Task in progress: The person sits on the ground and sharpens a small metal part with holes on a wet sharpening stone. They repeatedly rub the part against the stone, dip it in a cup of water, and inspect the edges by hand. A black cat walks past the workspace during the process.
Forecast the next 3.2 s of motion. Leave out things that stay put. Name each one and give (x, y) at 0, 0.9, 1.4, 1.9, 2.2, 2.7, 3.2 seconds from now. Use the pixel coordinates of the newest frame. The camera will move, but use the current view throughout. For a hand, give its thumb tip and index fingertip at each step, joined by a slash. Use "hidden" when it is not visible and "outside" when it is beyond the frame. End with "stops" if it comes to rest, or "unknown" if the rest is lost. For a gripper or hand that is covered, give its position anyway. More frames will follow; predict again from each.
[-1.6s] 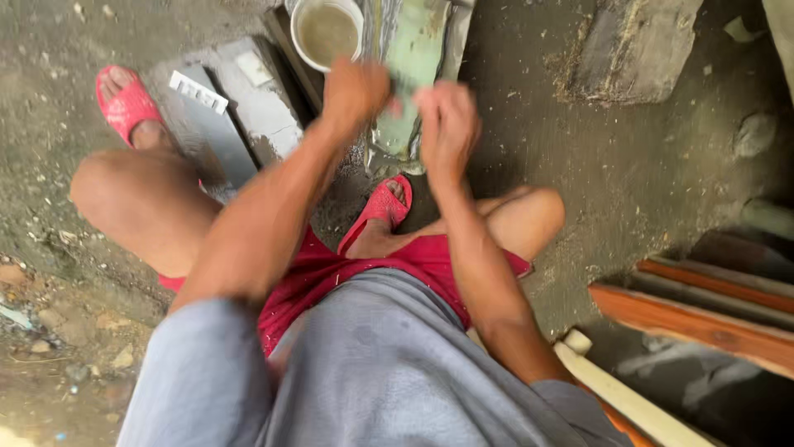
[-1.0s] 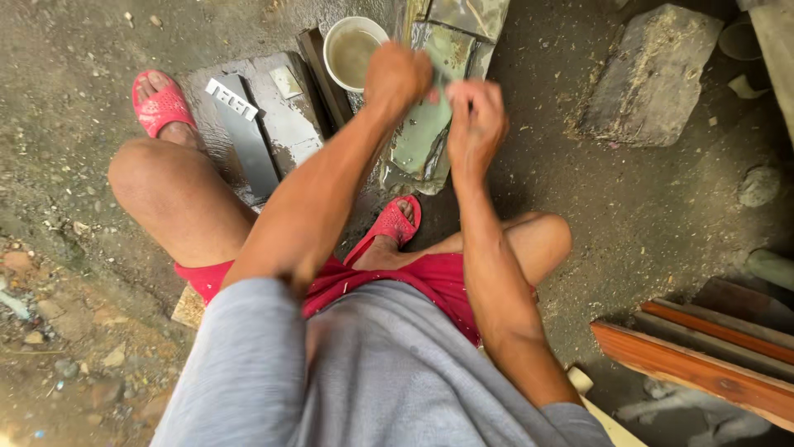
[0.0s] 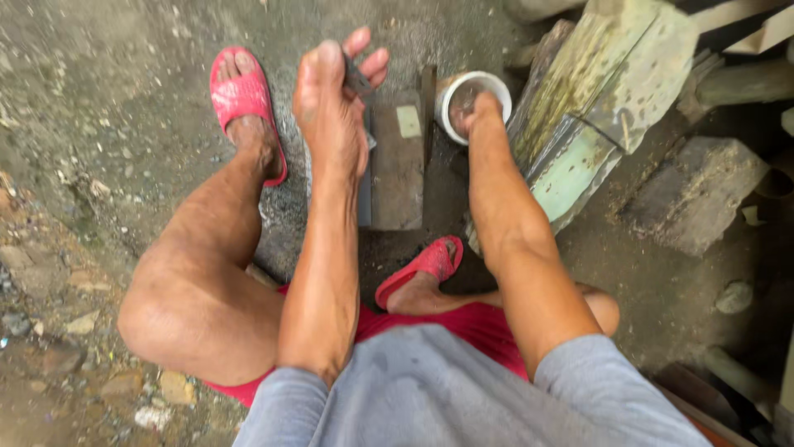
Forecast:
small slotted metal blade: (356, 79) (526, 92) (497, 153) (502, 154) (510, 161) (516, 170) (511, 191)
left hand: (333, 47)/(346, 43) (519, 81)/(528, 70) (493, 157)/(497, 141) (497, 158)/(507, 138) (502, 166)/(510, 150) (502, 168)/(516, 131) (501, 191)/(530, 145)
right hand: (470, 91)/(466, 93) (517, 120)/(543, 97) (520, 156)/(517, 156) (542, 154)/(522, 160) (529, 178)/(526, 162) (512, 188)/(528, 165) (533, 205)/(526, 185)

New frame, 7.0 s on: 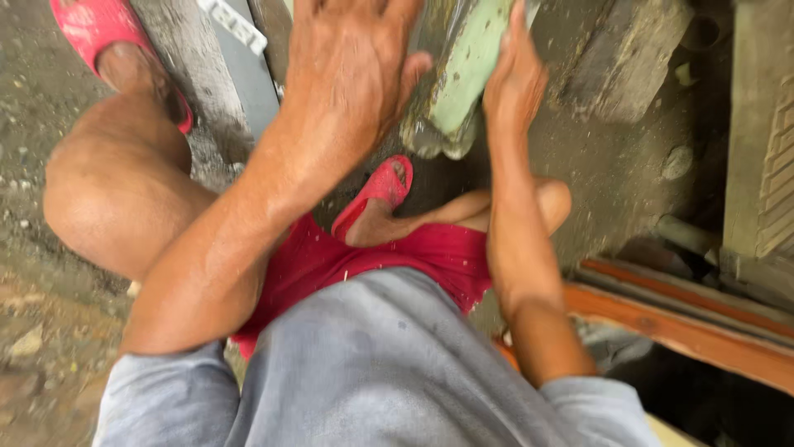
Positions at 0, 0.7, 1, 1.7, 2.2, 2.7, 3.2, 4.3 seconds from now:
small slotted metal blade: hidden hidden hidden (471, 137) (433, 71) (136, 18) (205, 36) hidden
right hand: (501, 51)/(508, 23) (497, 60)/(502, 32) (507, 56)/(518, 23) (540, 111)/(448, 143) (479, 34)/(407, 82) outside (390, 1)/(389, 4) outside

